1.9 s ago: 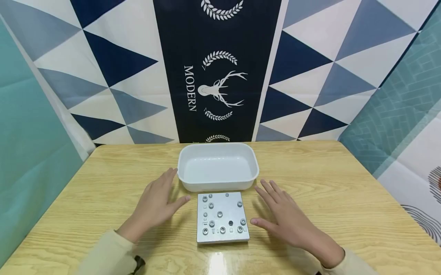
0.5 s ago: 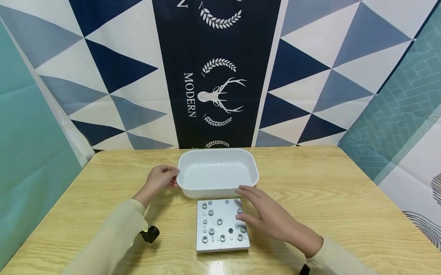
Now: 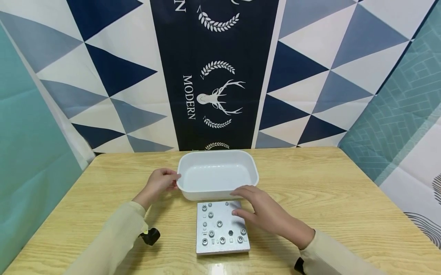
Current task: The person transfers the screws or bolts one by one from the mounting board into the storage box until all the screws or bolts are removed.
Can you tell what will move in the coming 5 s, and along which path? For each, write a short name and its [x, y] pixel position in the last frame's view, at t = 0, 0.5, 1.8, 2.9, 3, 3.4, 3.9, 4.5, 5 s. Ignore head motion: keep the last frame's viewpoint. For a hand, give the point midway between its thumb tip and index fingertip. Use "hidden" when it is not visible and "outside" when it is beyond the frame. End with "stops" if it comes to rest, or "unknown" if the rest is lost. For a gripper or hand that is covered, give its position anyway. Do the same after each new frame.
small silver bolt: [227, 204] [227, 204] hidden hidden hidden hidden [227, 204] [223, 187] [220, 178]
right hand: [239, 203] [235, 207] [232, 209] [232, 203] [232, 202] [232, 203] [230, 201] [229, 184] [227, 175]

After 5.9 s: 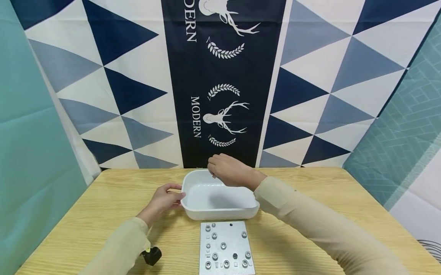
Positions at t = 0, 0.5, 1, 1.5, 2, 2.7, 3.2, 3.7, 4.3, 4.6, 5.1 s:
small silver bolt: [214, 176] [221, 189] stops
right hand: [221, 175] [222, 177] [223, 188] [222, 212] [221, 223] [220, 223] [219, 225] [219, 227] [219, 223] [219, 221] [222, 213]

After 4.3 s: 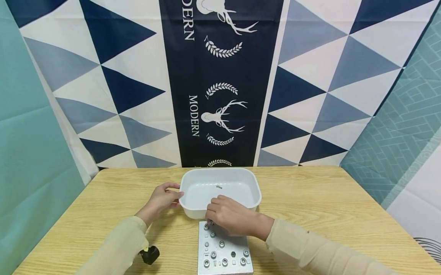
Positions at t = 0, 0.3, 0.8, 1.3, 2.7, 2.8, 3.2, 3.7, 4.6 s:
medium silver bolt: [212, 222] [212, 222] [213, 214] [215, 206] [224, 181] [224, 180] [224, 177] [210, 192] [210, 192]
right hand: [218, 221] [217, 219] [220, 211] [221, 201] [228, 178] [229, 177] [227, 175] [225, 182] [214, 222]

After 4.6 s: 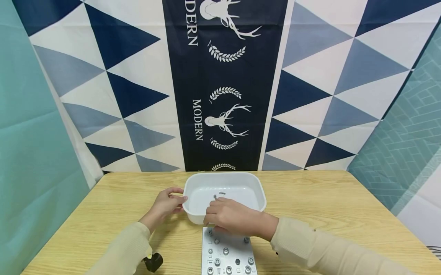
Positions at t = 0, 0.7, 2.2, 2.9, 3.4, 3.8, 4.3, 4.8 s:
thick silver bolt: [210, 233] hidden hidden [211, 226] [212, 213] [216, 200] [217, 193] [218, 186]
right hand: [217, 228] [218, 232] [216, 231] [218, 222] [222, 210] [224, 197] [226, 190] [227, 183]

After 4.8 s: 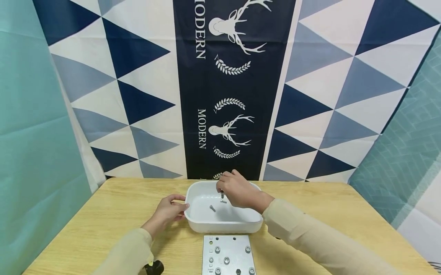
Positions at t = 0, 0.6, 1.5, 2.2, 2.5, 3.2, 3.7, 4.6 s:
thick silver bolt: [222, 195] [216, 208] stops
right hand: [229, 192] [229, 200] [227, 235] [228, 256] [229, 260] [230, 264] [231, 263] [234, 257]

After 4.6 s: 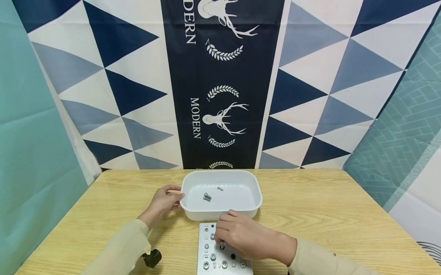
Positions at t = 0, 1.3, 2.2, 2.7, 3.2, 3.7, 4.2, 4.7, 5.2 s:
long silver bolt: [222, 244] [222, 240] [225, 215] [225, 195] [226, 184] [220, 181] [208, 192] stops
right hand: [229, 242] [228, 236] [231, 212] [231, 193] [231, 183] [225, 176] [223, 192] [221, 223] [215, 244]

